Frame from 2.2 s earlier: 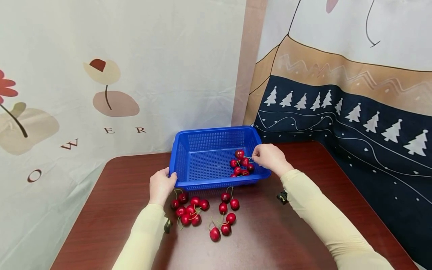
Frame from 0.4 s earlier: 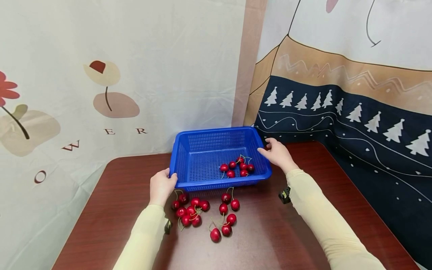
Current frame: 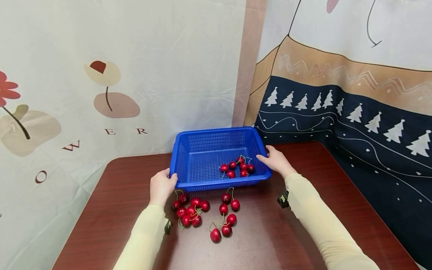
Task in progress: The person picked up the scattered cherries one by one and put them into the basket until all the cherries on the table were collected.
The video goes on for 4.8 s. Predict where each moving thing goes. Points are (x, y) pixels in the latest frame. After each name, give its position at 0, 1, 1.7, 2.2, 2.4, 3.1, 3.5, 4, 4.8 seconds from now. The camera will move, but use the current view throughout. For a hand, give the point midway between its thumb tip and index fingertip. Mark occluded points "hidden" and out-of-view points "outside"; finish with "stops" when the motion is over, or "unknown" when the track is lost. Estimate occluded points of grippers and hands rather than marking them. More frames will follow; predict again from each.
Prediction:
pair of red cherries: hidden hidden (158, 228) (158, 228) (158, 228) (158, 228) (158, 227) (159, 222) (160, 194)
left hand: (167, 172) (167, 173) (158, 186) (148, 206) (147, 213) (143, 225) (144, 227) (141, 223) (142, 197)

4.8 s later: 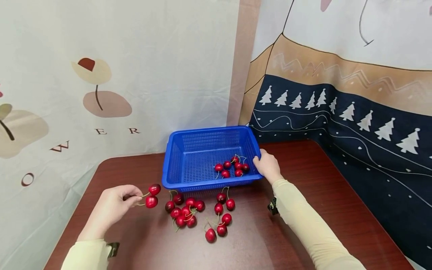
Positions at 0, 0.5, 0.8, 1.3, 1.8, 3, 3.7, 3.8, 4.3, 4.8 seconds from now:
pair of red cherries: (153, 196) (174, 172) (183, 162) (189, 165) (189, 174) (187, 180) stops
left hand: (135, 199) (156, 175) (166, 165) (173, 166) (175, 172) (181, 172) (165, 158) (161, 158) (148, 170) (158, 183)

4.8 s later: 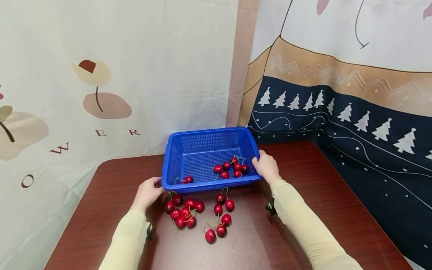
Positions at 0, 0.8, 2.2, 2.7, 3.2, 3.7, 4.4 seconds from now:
pair of red cherries: (173, 203) (173, 203) (148, 176) (161, 163) (184, 168) (192, 179) (194, 180)
left hand: (158, 184) (165, 191) (134, 164) (147, 150) (174, 155) (187, 170) (188, 175)

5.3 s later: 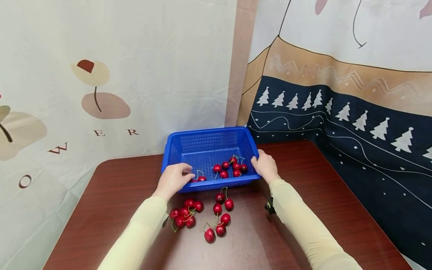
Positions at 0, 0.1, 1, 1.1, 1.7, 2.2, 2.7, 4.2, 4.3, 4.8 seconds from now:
pair of red cherries: (215, 232) (215, 232) (215, 232) (215, 232) (215, 232) (215, 232) (215, 233) (204, 191) (203, 182) (189, 163)
left hand: (186, 173) (186, 173) (182, 191) (182, 196) (193, 213) (202, 220) (203, 221) (189, 186) (187, 179) (174, 161)

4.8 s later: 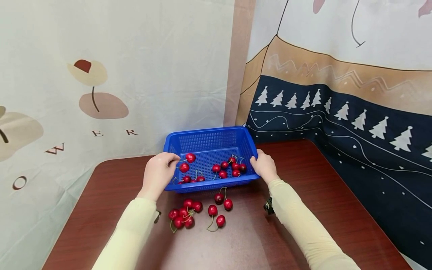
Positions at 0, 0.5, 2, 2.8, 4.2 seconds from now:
pair of red cherries: (188, 163) (182, 165) (184, 175) stops
left hand: (172, 161) (170, 161) (176, 171) (178, 166) (185, 212)

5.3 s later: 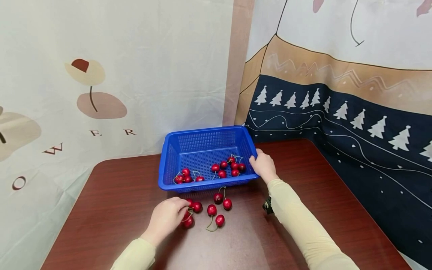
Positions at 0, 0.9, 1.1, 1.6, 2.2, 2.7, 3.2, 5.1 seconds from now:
pair of red cherries: (193, 205) (192, 204) (191, 201) (190, 182) (189, 167) (181, 165) (180, 169) (184, 168)
left hand: (181, 208) (181, 203) (179, 198) (176, 180) (176, 164) (171, 163) (171, 166) (188, 197)

